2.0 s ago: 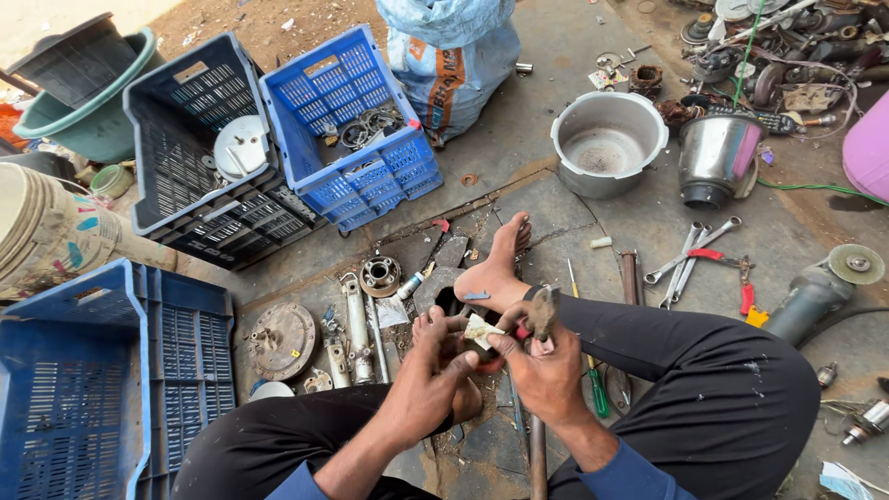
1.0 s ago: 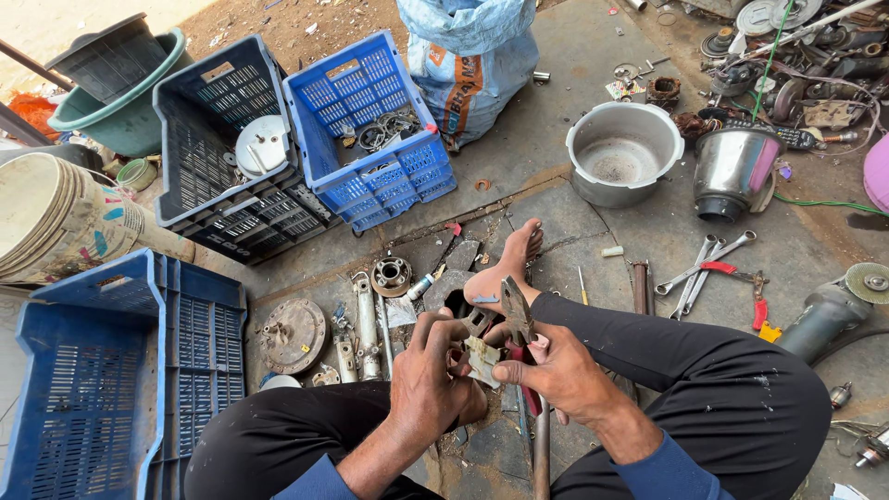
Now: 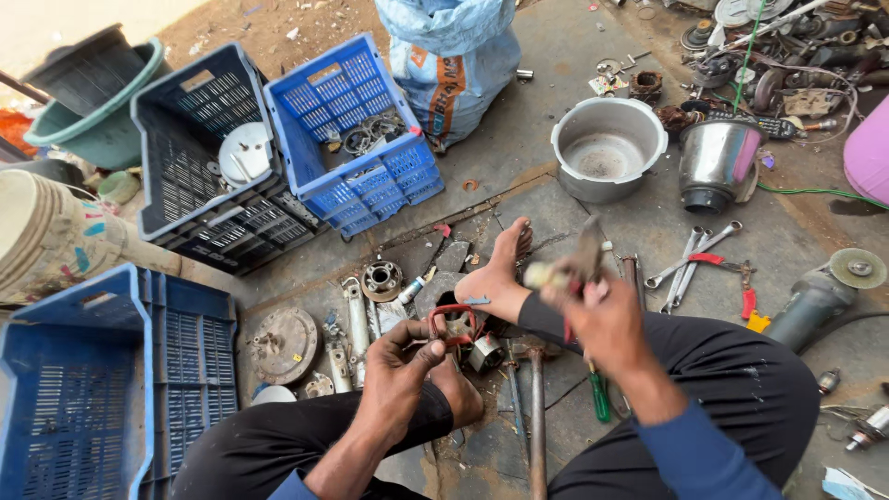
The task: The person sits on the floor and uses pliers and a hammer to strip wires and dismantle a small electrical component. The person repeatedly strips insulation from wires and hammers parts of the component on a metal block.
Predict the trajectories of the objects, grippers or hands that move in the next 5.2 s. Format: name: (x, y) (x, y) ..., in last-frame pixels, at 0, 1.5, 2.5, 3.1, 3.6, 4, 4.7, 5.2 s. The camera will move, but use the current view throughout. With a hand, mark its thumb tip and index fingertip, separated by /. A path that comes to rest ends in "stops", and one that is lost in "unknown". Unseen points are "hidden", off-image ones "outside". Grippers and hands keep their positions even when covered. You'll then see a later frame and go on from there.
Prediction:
red-handled pliers: (583, 278) (630, 298) (617, 267) stops
small off-white insulation piece: (545, 276) (591, 229) (581, 213) stops
copper wire coil loop: (453, 325) (483, 275) (574, 257) outside outside outside outside hidden
left hand: (442, 344)/(440, 337) (476, 291)/(476, 272) (472, 262)/(471, 253) (589, 271)/(584, 260) (584, 271)/(576, 258) (589, 275)/(580, 262) (466, 286)/(459, 268) (388, 297)/(387, 271)
right hand: (548, 295)/(557, 270) (587, 259)/(595, 239) (600, 274)/(562, 230) outside/(874, 346) outside outside (735, 278)/(786, 246) (484, 334)/(475, 325)

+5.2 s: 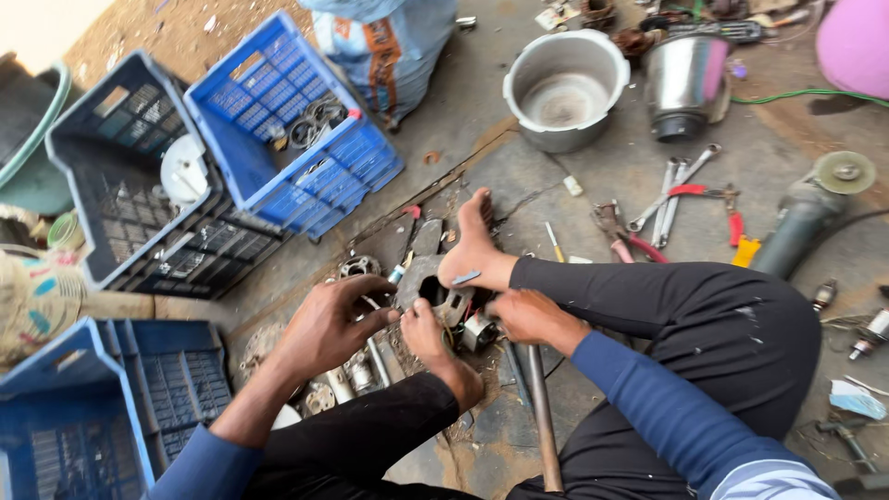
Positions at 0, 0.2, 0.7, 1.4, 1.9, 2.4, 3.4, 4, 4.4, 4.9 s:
small motor stator with wires: (478, 329) (474, 326) (476, 330) (429, 321) (458, 292) (430, 310) (446, 284) (446, 283) (443, 283) (453, 283)
hammer with metal handle: (542, 403) (542, 403) (542, 403) (542, 403) (542, 403) (542, 403) (542, 403) (542, 403) (536, 354) (559, 375)
left hand: (396, 316)/(390, 287) (398, 310)/(394, 282) (405, 314)/(400, 290) (407, 322)/(404, 305) (375, 353)/(375, 353) (455, 343)/(435, 276) (464, 305)/(437, 269) (464, 302)/(437, 265) (466, 304)/(435, 267) (427, 303)/(431, 275)
right hand: (505, 325)/(493, 317) (491, 335)/(500, 318) (473, 340)/(488, 319) (443, 335)/(447, 262) (460, 314)/(457, 247) (468, 331)/(449, 281) (527, 310)/(530, 273) (522, 310)/(526, 274) (531, 309)/(547, 286) (545, 336)/(564, 315)

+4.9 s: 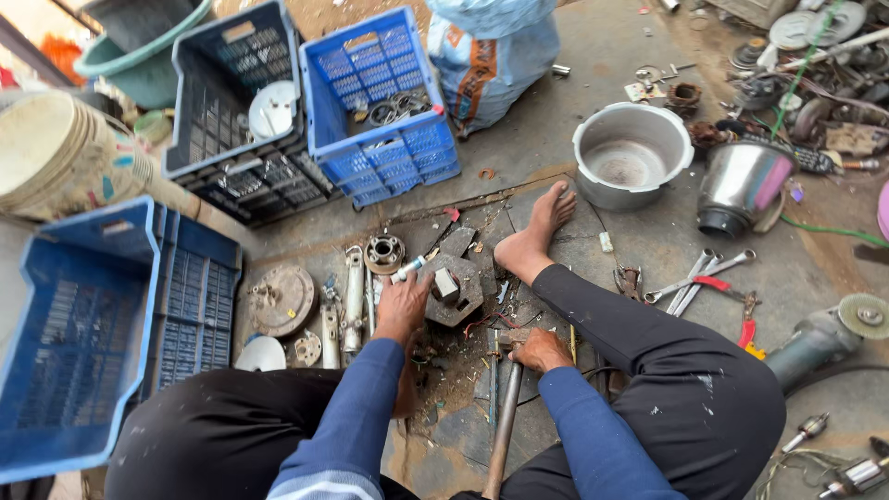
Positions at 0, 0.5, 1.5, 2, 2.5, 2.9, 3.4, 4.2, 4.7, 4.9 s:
hammer with metal handle: (511, 389) (507, 386) (569, 344) (577, 337) (578, 337) (576, 339) (574, 342) (525, 258) (494, 234) (517, 218)
steel chisel: (493, 387) (493, 387) (496, 373) (461, 264) (445, 236) stops
left hand: (417, 290)/(429, 267) (413, 292)/(417, 287) (509, 395)/(481, 383) (462, 279)/(457, 272) (445, 241)/(441, 236) (442, 243)/(438, 237) (441, 245)/(438, 241) (448, 245)/(448, 232) stops
right hand: (511, 356)/(534, 345) (498, 361)/(519, 360) (543, 319)/(543, 340) (557, 317)/(552, 330) (559, 319)/(555, 334) (560, 320)/(556, 336) (558, 324)/(554, 337) (507, 278)/(507, 249) (489, 252)/(490, 208) (514, 242)/(527, 184)

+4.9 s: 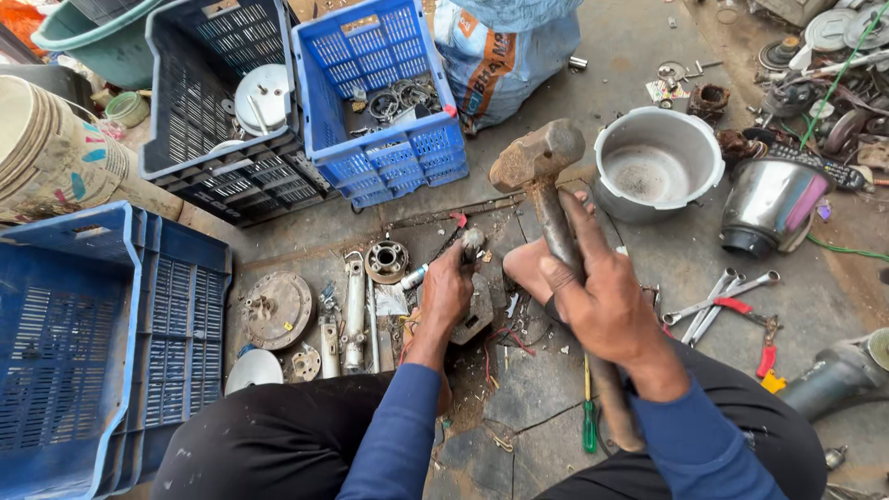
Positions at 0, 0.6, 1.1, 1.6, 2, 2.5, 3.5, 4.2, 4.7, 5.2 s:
hammer with metal handle: (569, 257) (580, 319) (578, 325) (638, 310) (595, 303) (579, 320) (579, 336) stops
steel chisel: (467, 258) (454, 264) (462, 275) (479, 288) (475, 285) (453, 271) (456, 259) (558, 291) (566, 287) (565, 288)
left hand: (469, 266)/(470, 242) (471, 264)/(458, 252) (478, 270)/(471, 255) (476, 287)/(477, 271) (477, 283)/(475, 265) (469, 271)/(466, 253) (469, 251)/(459, 232) (483, 292)/(485, 262) (455, 297)/(450, 285) (463, 283)/(431, 278)
right hand: (548, 270)/(565, 203) (557, 317)/(563, 260) (554, 325)/(563, 269) (587, 346)/(600, 294) (584, 331)/(606, 268) (563, 326)/(574, 267) (555, 339)/(565, 299) (552, 332)/(558, 317) stops

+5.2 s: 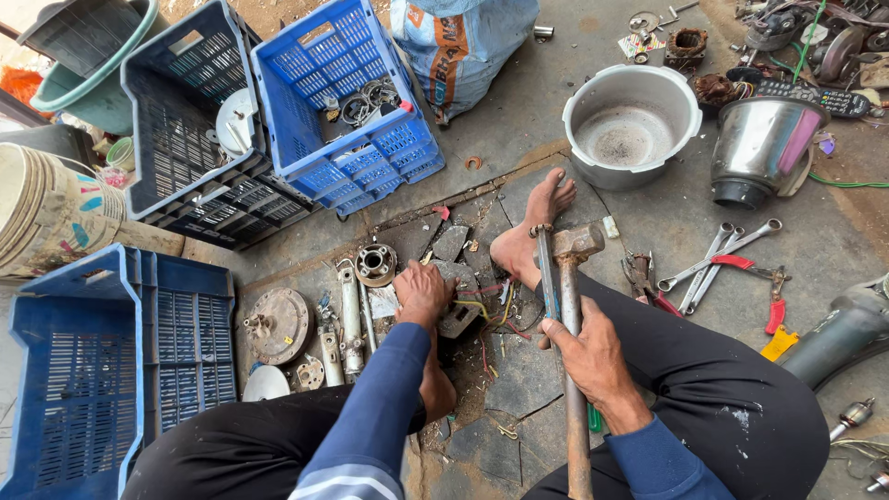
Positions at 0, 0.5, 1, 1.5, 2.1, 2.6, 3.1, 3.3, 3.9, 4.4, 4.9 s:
hammer with metal handle: (571, 331) (566, 332) (565, 335) (562, 335) (531, 354) (558, 335) (552, 338) (553, 338) (554, 338) (512, 304) (457, 254)
steel chisel: (547, 278) (541, 282) (537, 286) (534, 286) (482, 309) (414, 247) (418, 258) (418, 259) (419, 259) (409, 262) (411, 269)
left hand: (460, 283)/(428, 282) (451, 313)/(434, 285) (459, 312)/(432, 288) (458, 313)/(434, 283) (492, 310)/(500, 319) (430, 247)/(415, 239) (429, 255)/(414, 252) (430, 256)/(415, 251) (433, 256)/(419, 251) (434, 254)/(424, 253) (440, 274)/(437, 263)
right hand: (545, 323)/(551, 310) (540, 329)/(546, 315) (539, 331)/(543, 313) (536, 331)/(542, 316) (511, 355)/(521, 346) (539, 337)/(542, 324) (532, 342)/(537, 332) (533, 340)/(538, 330) (535, 342)/(540, 332) (487, 307)/(488, 280) (456, 265)/(460, 226)

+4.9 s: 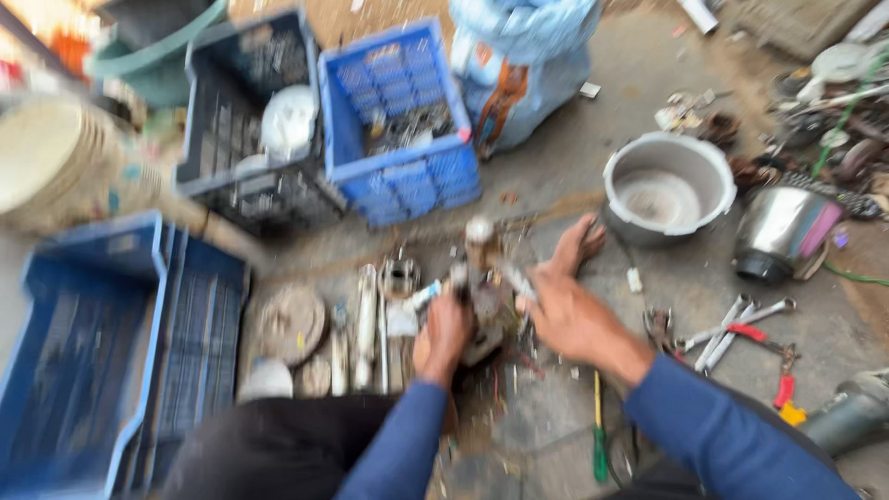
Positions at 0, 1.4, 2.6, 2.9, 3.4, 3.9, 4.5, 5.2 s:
small motor stator with wires: (474, 320) (474, 320) (468, 324) (465, 326) (437, 291) (465, 278) (460, 289) (441, 302)
hammer with metal handle: (525, 285) (572, 409) (570, 403) (566, 404) (565, 415) (567, 432) stops
steel chisel: (460, 289) (540, 447) stops
left hand: (469, 296)/(467, 285) (481, 358)/(450, 343) (466, 329)/(463, 317) (453, 323)/(445, 319) (436, 284)/(435, 287) (452, 305)/(471, 284) (471, 311)/(486, 264) (457, 335)/(465, 280)
right hand: (516, 294)/(520, 256) (554, 395)/(557, 408) (557, 408)/(580, 419) (554, 409)/(576, 415) (539, 380)/(575, 380) (517, 353)/(541, 294) (504, 320)/(511, 307) (509, 321)/(515, 308)

